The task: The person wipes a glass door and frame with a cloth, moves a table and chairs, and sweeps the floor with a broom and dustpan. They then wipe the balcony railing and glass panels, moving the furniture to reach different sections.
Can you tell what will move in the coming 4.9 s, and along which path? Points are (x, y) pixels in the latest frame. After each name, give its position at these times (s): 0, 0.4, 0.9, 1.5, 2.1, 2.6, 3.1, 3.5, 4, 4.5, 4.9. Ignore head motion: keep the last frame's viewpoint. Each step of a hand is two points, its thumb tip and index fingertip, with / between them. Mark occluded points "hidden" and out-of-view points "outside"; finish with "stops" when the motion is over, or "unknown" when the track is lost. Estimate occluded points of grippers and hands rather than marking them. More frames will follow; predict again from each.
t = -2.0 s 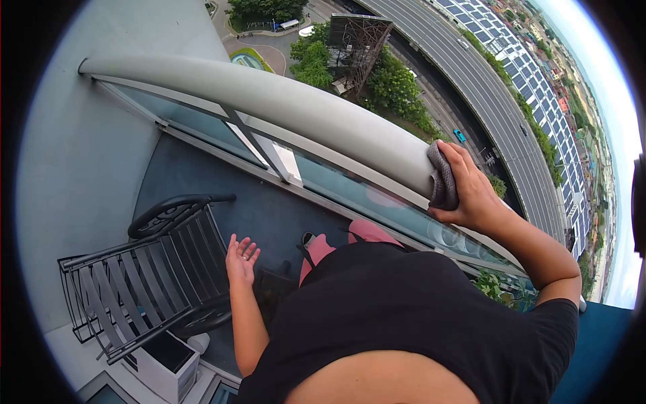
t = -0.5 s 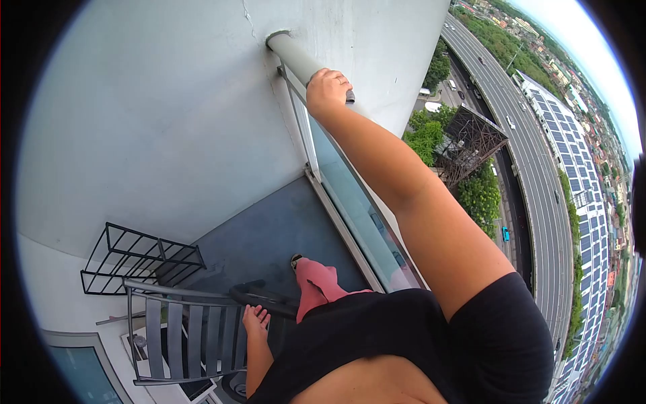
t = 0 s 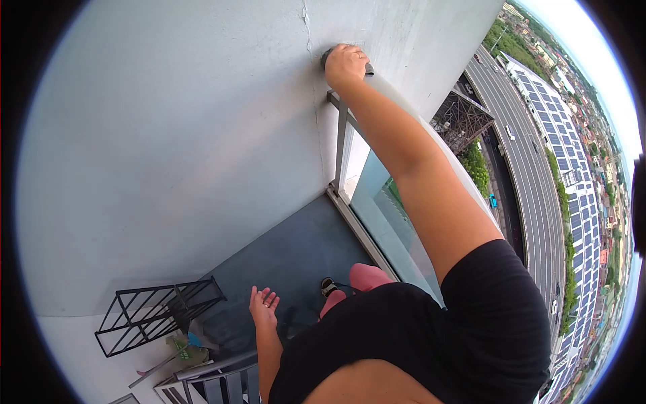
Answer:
gray cleaning cloth: (348, 63) (346, 60) (359, 119) (395, 168) (497, 340) (510, 371) (512, 373) (505, 346) (413, 175) (327, 135) (465, 253)
left hand: (259, 293)/(255, 286) (265, 220)/(264, 214) (243, 188)/(246, 185) (282, 181)/(287, 177) (372, 249)/(373, 241) (394, 280)/(393, 267) (388, 278)/(387, 265) (371, 264)/(372, 254) (308, 213)/(315, 206) (270, 190)/(278, 185) (315, 209)/(321, 204)
right hand: (341, 63)/(353, 47) (325, 72)/(327, 61) (351, 127)/(360, 109) (388, 177)/(396, 160) (490, 346)/(502, 338) (506, 374)/(515, 370) (511, 377)/(517, 372) (501, 351)/(505, 349) (411, 184)/(425, 180) (337, 138)/(336, 133) (462, 260)/(470, 253)

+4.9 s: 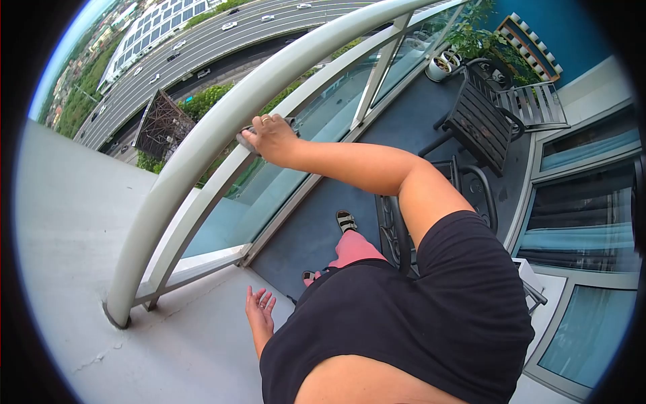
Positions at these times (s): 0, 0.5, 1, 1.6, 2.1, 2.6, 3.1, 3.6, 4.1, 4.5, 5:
gray cleaning cloth: (251, 137) (417, 39) (391, 90) (327, 174) (287, 221) (308, 222) (329, 208) (297, 204) (187, 244) (326, 98) (349, 77)
left hand: (253, 295)/(249, 287) (297, 205)/(289, 203) (383, 104)/(377, 81) (321, 148)/(326, 144) (261, 213)/(270, 184) (341, 213)/(333, 202) (318, 197)/(326, 187) (285, 222)/(281, 208) (202, 271)/(186, 261) (180, 216)/(156, 202) (177, 205)/(162, 193)
right hand: (259, 139)/(251, 131) (396, 33)/(397, 31) (404, 84)/(382, 82) (371, 159)/(352, 167) (315, 202)/(313, 193) (358, 209)/(353, 205) (365, 210)/(343, 197) (299, 225)/(288, 198) (191, 263)/(180, 261) (311, 107)/(313, 91) (362, 73)/(366, 68)

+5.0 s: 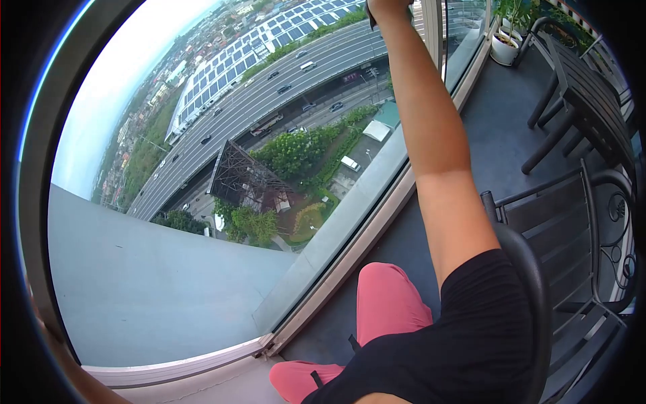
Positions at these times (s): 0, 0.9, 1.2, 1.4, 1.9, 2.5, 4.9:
gray cleaning cloth: (371, 14) (334, 122) (372, 180) (153, 159) (347, 243) (360, 220) hidden
right hand: outside (308, 137)/(311, 119) (362, 172)/(364, 170) (136, 181)/(152, 154) (338, 234)/(338, 230) (351, 213)/(355, 207) (126, 362)/(120, 363)

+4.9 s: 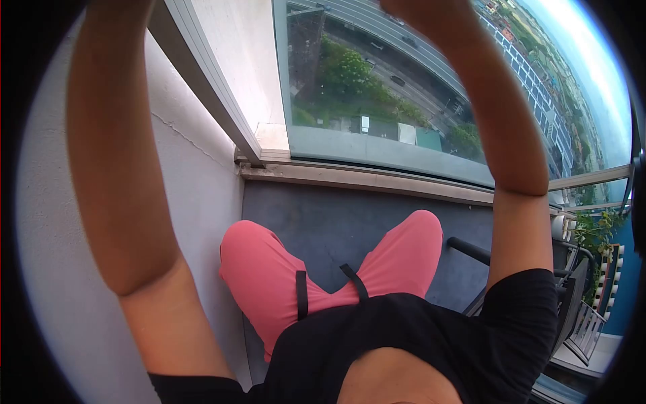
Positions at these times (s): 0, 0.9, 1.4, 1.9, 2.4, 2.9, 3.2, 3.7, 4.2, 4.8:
gray cleaning cloth: hidden (427, 96) (294, 158) (457, 186) (496, 194) (429, 188) (341, 175) (438, 210) (482, 182) (493, 198)
right hand: outside (420, 119)/(412, 115) (293, 171)/(287, 166) (454, 196)/(452, 187) (491, 195)/(493, 191) (420, 179)/(422, 179) (357, 178)/(354, 170) (450, 202)/(457, 200) (477, 176)/(485, 179) (498, 208)/(495, 194)

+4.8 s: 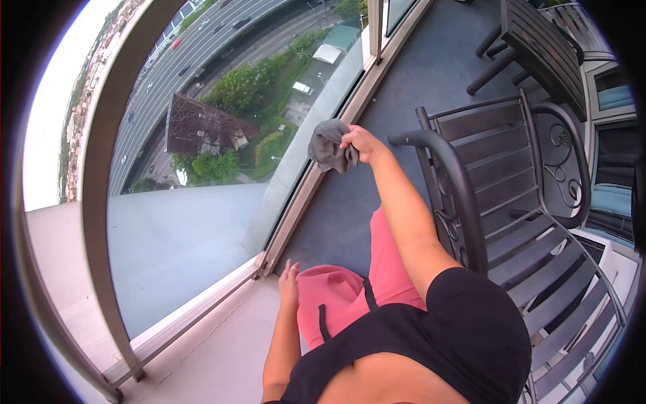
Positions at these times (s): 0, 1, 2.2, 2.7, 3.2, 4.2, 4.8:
gray cleaning cloth: (331, 145) hidden hidden (529, 12) (521, 21) outside outside
small dark slatted table: (545, 53) (545, 53) (545, 53) (545, 53) (545, 53) (542, 1) (571, 27)

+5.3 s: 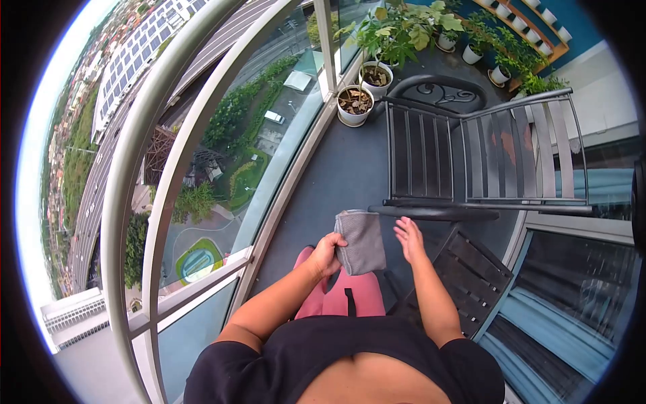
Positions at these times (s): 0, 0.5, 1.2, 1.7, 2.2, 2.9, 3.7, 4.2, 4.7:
gray cleaning cloth: (359, 241) (300, 202) (200, 160) (193, 170) (232, 106) (252, 237) (245, 220) (270, 192) hidden
left hand: (343, 241)/(350, 232) (206, 252)/(189, 237) (136, 267)/(136, 256) (183, 300)/(171, 305) (197, 286)/(186, 276) (234, 269)/(228, 264) (236, 261)/(229, 260) (239, 256)/(231, 258) (242, 243)/(229, 243)
right hand: (405, 223)/(403, 217) (302, 177)/(281, 182) (192, 173)/(194, 145) (197, 182)/(182, 181) (225, 113)/(224, 95) (258, 235)/(250, 244) (251, 215)/(243, 226) (274, 189)/(267, 201) (223, 171)/(231, 153)

